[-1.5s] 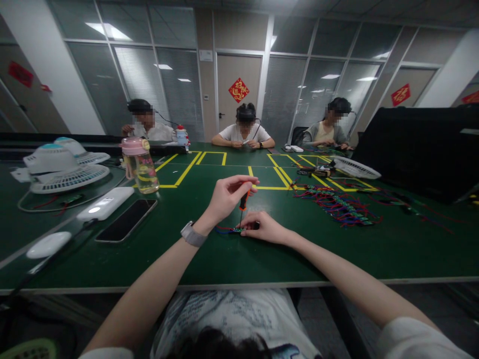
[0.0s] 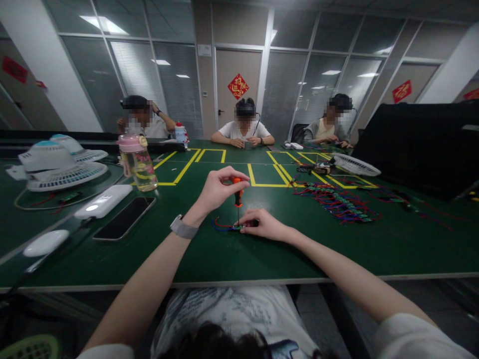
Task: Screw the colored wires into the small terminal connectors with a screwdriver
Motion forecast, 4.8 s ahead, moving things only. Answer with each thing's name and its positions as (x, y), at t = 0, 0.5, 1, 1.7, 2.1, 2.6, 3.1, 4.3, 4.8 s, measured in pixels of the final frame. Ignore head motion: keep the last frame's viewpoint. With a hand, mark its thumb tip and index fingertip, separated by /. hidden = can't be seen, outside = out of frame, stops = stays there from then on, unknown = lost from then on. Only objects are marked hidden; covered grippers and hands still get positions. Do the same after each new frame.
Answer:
orange and black screwdriver: (238, 198) (241, 199) (240, 197) (242, 198) (238, 204) (252, 202) (246, 198) (237, 197) (238, 196)
left hand: (251, 185)/(249, 182) (248, 182)/(254, 179) (245, 177)/(254, 176) (249, 177)/(257, 183) (241, 188)/(252, 185) (263, 189)/(274, 188) (257, 180)/(266, 179) (244, 178)/(249, 180) (243, 176)/(247, 179)

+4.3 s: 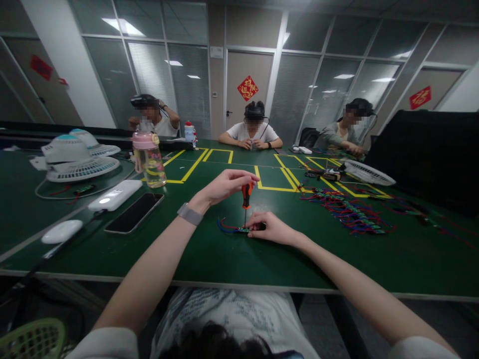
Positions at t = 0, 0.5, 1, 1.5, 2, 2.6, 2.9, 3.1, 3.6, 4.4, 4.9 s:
left hand: (254, 180)/(258, 182) (253, 179)/(257, 181) (255, 178)/(263, 182) (259, 187)/(259, 186) (256, 182)/(265, 183) (261, 184)/(271, 184) (262, 188)/(268, 184) (264, 188)/(264, 186) (259, 182)/(271, 180) (257, 180)/(268, 184) (258, 178)/(264, 184)

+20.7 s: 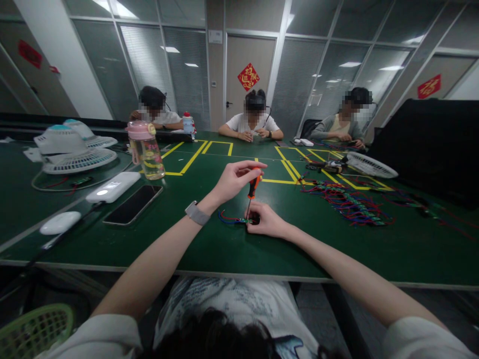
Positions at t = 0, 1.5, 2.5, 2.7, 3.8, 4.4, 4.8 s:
left hand: (263, 172)/(267, 169) (262, 170)/(270, 172) (259, 169)/(263, 173) (252, 166)/(263, 172) (265, 175)/(266, 171) (262, 170)/(268, 168) (260, 170)/(267, 169)

